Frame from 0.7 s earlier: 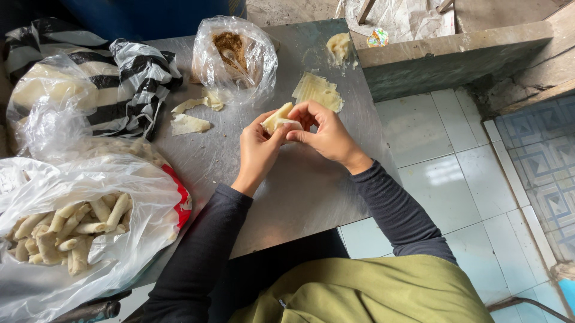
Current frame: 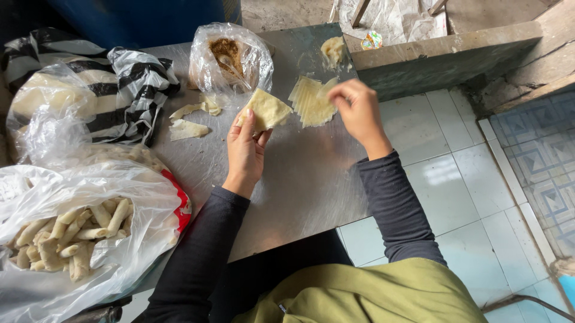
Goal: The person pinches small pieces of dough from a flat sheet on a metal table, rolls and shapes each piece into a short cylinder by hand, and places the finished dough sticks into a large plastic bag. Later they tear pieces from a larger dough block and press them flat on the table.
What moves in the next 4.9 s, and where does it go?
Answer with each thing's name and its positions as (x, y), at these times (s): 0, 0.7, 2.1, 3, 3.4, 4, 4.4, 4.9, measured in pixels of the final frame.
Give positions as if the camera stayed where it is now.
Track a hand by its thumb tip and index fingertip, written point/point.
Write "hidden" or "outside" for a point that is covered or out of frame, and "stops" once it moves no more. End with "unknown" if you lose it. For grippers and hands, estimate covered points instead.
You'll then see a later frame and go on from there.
thick stack of pale dough wrappers: (266, 109) (277, 114) (274, 111) (286, 119) stops
thin translucent dough wrapper: (323, 97) (314, 107) (314, 108) hidden hidden hidden hidden hidden
left hand: (247, 112)/(254, 105) (253, 113)/(270, 108) (266, 122)/(267, 102) (295, 136)/(289, 109) (293, 134)/(287, 108) (295, 139)/(281, 107) (297, 140)/(280, 107) (291, 133)/(283, 109)
right hand: (333, 97)/(331, 94) (309, 122)/(311, 111) (326, 122)/(321, 119) (301, 130)/(296, 130) (299, 134)/(298, 132) (289, 138)/(294, 128) (295, 129)/(290, 127) (294, 125)/(293, 128)

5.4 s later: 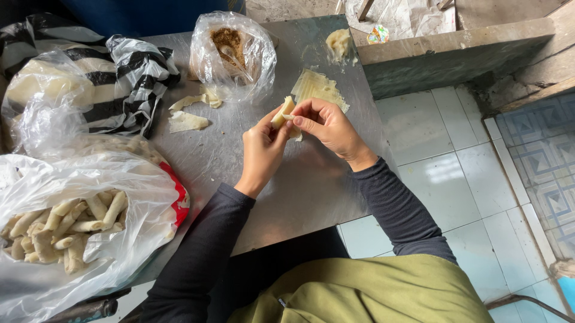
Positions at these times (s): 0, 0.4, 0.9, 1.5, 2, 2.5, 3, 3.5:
thick stack of pale dough wrappers: (282, 112) (289, 108) (281, 105) (277, 107) (270, 102) (274, 103) (290, 112) (291, 114)
thin translucent dough wrapper: hidden hidden (292, 112) (307, 94) (324, 105) (320, 105) hidden hidden
left hand: (290, 122)/(284, 105) (293, 123)/(287, 102) (282, 118)/(283, 99) (268, 112)/(269, 100) (258, 108)/(258, 96) (264, 109)/(264, 97) (299, 135)/(292, 103) (302, 132)/(294, 104)
right hand: (298, 117)/(294, 119) (296, 124)/(291, 121) (301, 113)/(299, 112) (326, 93)/(317, 86) (338, 98)/(338, 96) (328, 126)/(322, 122) (303, 129)/(302, 117) (304, 130)/(308, 126)

